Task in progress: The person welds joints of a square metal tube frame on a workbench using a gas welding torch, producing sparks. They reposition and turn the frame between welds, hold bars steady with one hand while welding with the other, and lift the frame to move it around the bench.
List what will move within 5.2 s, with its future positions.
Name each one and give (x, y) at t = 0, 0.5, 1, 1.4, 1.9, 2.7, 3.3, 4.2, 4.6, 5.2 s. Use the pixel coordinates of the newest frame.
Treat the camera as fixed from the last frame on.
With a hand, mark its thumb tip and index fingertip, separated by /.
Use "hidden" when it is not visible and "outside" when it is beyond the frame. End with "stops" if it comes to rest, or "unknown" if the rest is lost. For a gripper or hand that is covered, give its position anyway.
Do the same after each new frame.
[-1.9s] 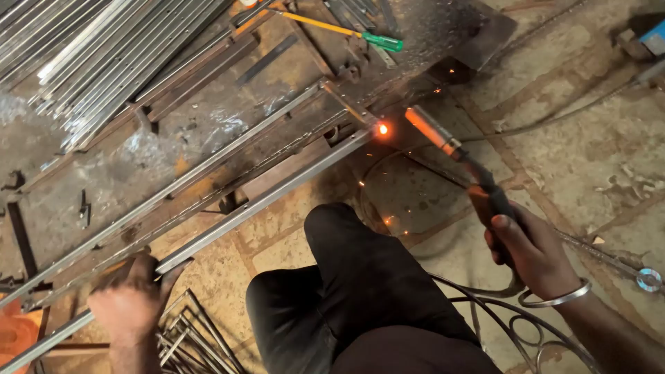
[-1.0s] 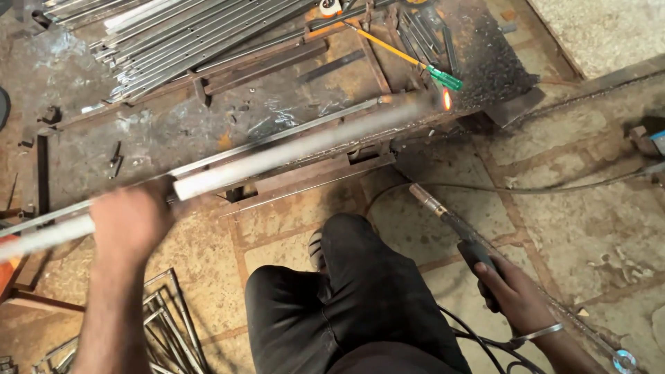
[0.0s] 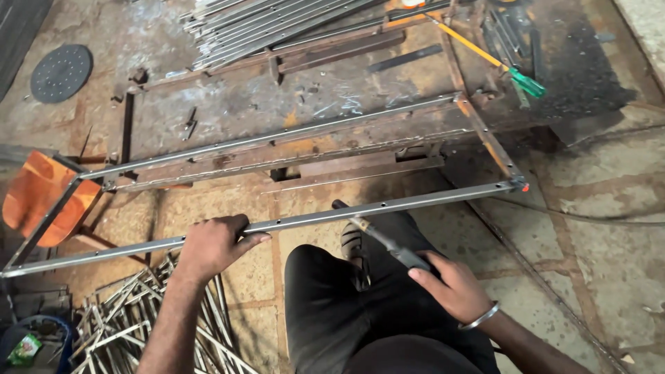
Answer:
rectangular metal tube frame: (270, 224) (295, 216) (284, 190) (312, 218) (301, 115) (289, 71) (278, 78) (281, 121) (246, 105) (269, 73)
welding torch: (395, 249) (393, 236) (398, 242) (393, 240) (380, 243) (395, 225) (455, 265) (509, 234) (504, 222) (500, 235)
left hand: (268, 244)/(246, 232) (272, 225)/(254, 221) (253, 192)/(250, 188) (304, 226)/(285, 221) (276, 151)/(256, 130) (233, 100)/(199, 99) (211, 99)/(182, 100) (234, 140)/(200, 133) (222, 121)/(191, 97) (253, 78)/(236, 67)
right hand: (413, 273)/(417, 257) (413, 266)/(413, 265) (417, 264)/(424, 264) (404, 262)/(412, 258) (395, 267)/(404, 256) (403, 248)/(414, 245) (462, 285)/(468, 291) (505, 254)/(497, 264) (506, 248)/(502, 261) unknown

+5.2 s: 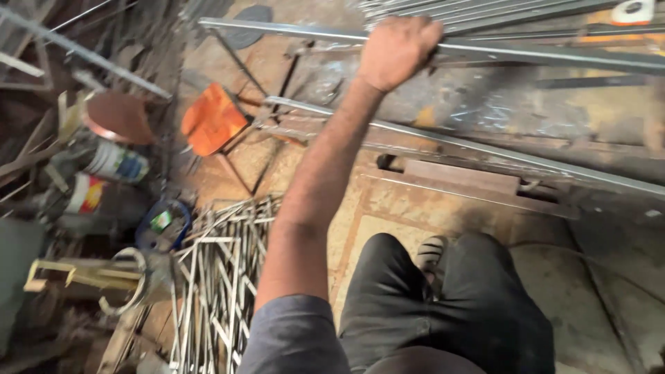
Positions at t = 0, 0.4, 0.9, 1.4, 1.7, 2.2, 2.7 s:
rectangular metal tube frame: (457, 50) (470, 36) (510, 9) (499, 8) (486, 6) (500, 2) (506, 5)
welding torch: (656, 331) (648, 339) (655, 318) (651, 295) (651, 295) (662, 303) (655, 296)
left hand: (438, 50)/(427, 35) (437, 40)/(416, 20) (427, 15)/outside (421, 16)/outside (404, 15)/(367, 5) (407, 8)/(383, 2) (417, 9)/(392, 8)

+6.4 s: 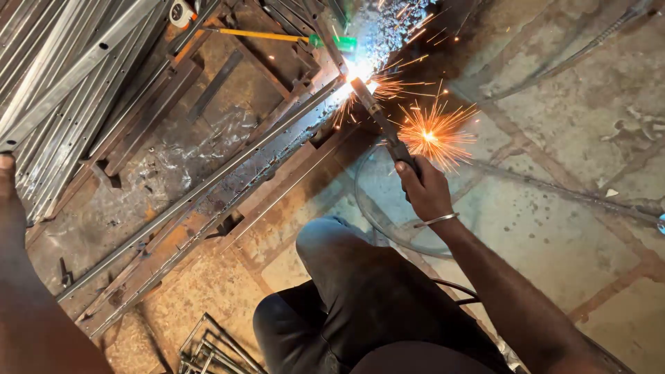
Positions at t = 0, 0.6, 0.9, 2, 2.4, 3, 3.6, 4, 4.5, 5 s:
rectangular metal tube frame: (83, 68) (123, 68) (70, 141) (64, 168) (58, 168) (58, 169) (57, 167) (54, 167) (59, 165) (62, 159)
welding torch: (392, 138) (379, 92) (372, 75) (372, 72) (368, 71) (366, 73) (364, 74) (363, 75) (365, 78) (380, 69)
left hand: (5, 161)/(11, 167) (146, 91)/(101, 98) (168, 73)/(127, 81) (161, 92)/(120, 100) (155, 97)/(113, 98) (153, 98)/(115, 101) (153, 95)/(115, 98) (151, 89)/(112, 96) (154, 87)/(118, 94) (158, 88)/(114, 89)
right hand: (399, 163)/(401, 170) (399, 139)/(395, 148) (390, 121)/(381, 130) (390, 121)/(380, 132) (387, 121)/(379, 133) (385, 121)/(378, 134) (382, 123)/(374, 134) (382, 125)/(374, 138) (381, 126)/(374, 138) (392, 122)/(380, 124)

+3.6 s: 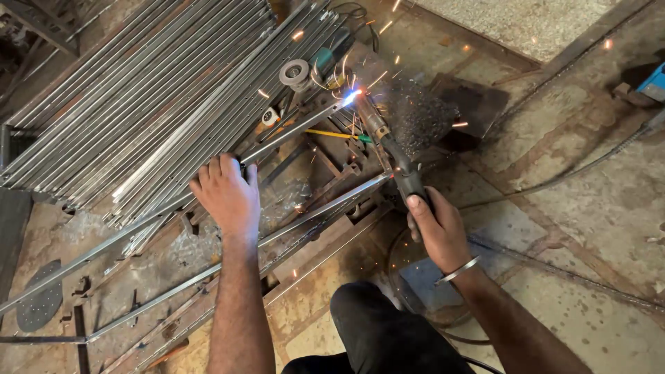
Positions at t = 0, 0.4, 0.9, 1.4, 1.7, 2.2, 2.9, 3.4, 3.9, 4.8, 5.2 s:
rectangular metal tube frame: (184, 201) (184, 199) (188, 198) (188, 196) (188, 196) (191, 196) (210, 270) (239, 301) (246, 319) stops
welding torch: (401, 162) (400, 162) (401, 165) (413, 160) (413, 164) (422, 169) (532, 201) (536, 266) (526, 280) stops
left hand: (254, 164)/(233, 163) (256, 160)/(232, 161) (258, 159)/(237, 160) (259, 160)/(233, 158) (261, 159)/(235, 160) (269, 157)/(240, 164) (297, 233)/(263, 243) (318, 263)/(290, 268) (317, 277)/(292, 249) (319, 279)/(290, 256) (317, 284)/(299, 284)
right hand: (412, 196)/(406, 206) (412, 197)/(406, 209) (411, 198)/(406, 209) (420, 196)/(411, 199) (423, 198)/(415, 203) (431, 201)/(423, 207) (558, 233)/(540, 247) (559, 299)/(545, 307) (549, 304)/(541, 322) (548, 302)/(538, 320) (548, 304)/(534, 316)

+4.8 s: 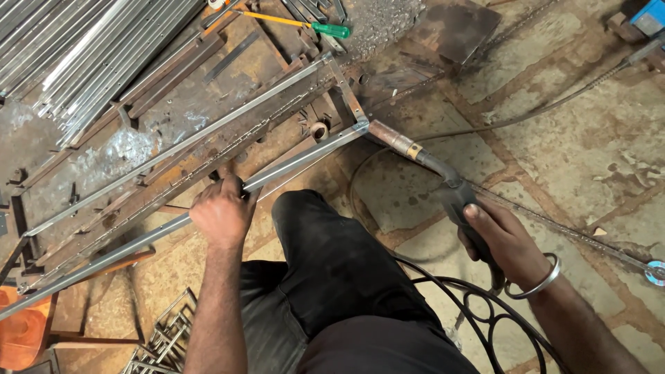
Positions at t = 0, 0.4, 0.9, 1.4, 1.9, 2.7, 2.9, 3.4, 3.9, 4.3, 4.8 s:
rectangular metal tube frame: (182, 220) (184, 220) (184, 218) (182, 219) (183, 218) (183, 216) (182, 219) (184, 215) (213, 114) (193, 141) (263, 234)
welding torch: (454, 187) (454, 185) (455, 186) (454, 186) (456, 186) (455, 186) (460, 182) (475, 183) (474, 221) (467, 226) (449, 236)
left hand: (261, 188)/(227, 162) (258, 193)/(236, 190) (258, 188)/(238, 186) (261, 188)/(234, 177) (262, 184)/(236, 175) (262, 181)/(234, 171) (264, 185)/(235, 169) (249, 184)/(233, 181) (195, 157)/(169, 156) (202, 158)/(163, 161) (265, 243)/(239, 243)
right hand: (470, 206)/(460, 225) (470, 209)/(458, 222) (472, 209)/(452, 220) (474, 208)/(456, 219) (474, 208)/(454, 221) (471, 209)/(450, 211) (476, 207)/(458, 213) (483, 209)/(471, 219) (481, 245)/(482, 257) (476, 245)/(482, 260) (457, 255)/(469, 262)

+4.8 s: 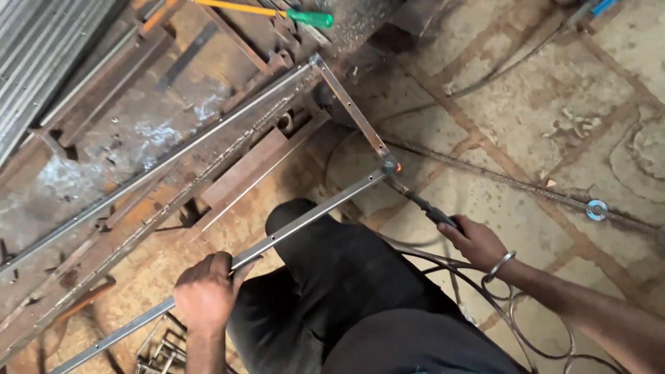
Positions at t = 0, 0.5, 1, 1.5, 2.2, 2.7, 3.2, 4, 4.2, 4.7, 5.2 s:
rectangular metal tube frame: (249, 252) (249, 259) (257, 262) (85, 154) (53, 121) outside outside (36, 294) (60, 292) (10, 302) outside
welding torch: (428, 210) (427, 211) (429, 213) (428, 210) (430, 209) (425, 185) (408, 189) (361, 187) (308, 183) (181, 172) (172, 166)
left hand: (254, 262)/(225, 270) (265, 261)/(235, 271) (269, 264)/(244, 271) outside outside outside outside outside outside outside outside
right hand: (441, 228)/(449, 230) (441, 227)/(447, 231) (440, 228)/(449, 235) (441, 225)/(447, 231) (444, 223)/(451, 230) (442, 200)/(455, 210) (425, 200)/(439, 211) (377, 198)/(388, 202) (324, 191)/(346, 195) (190, 178)/(238, 168) (178, 168)/(228, 162)

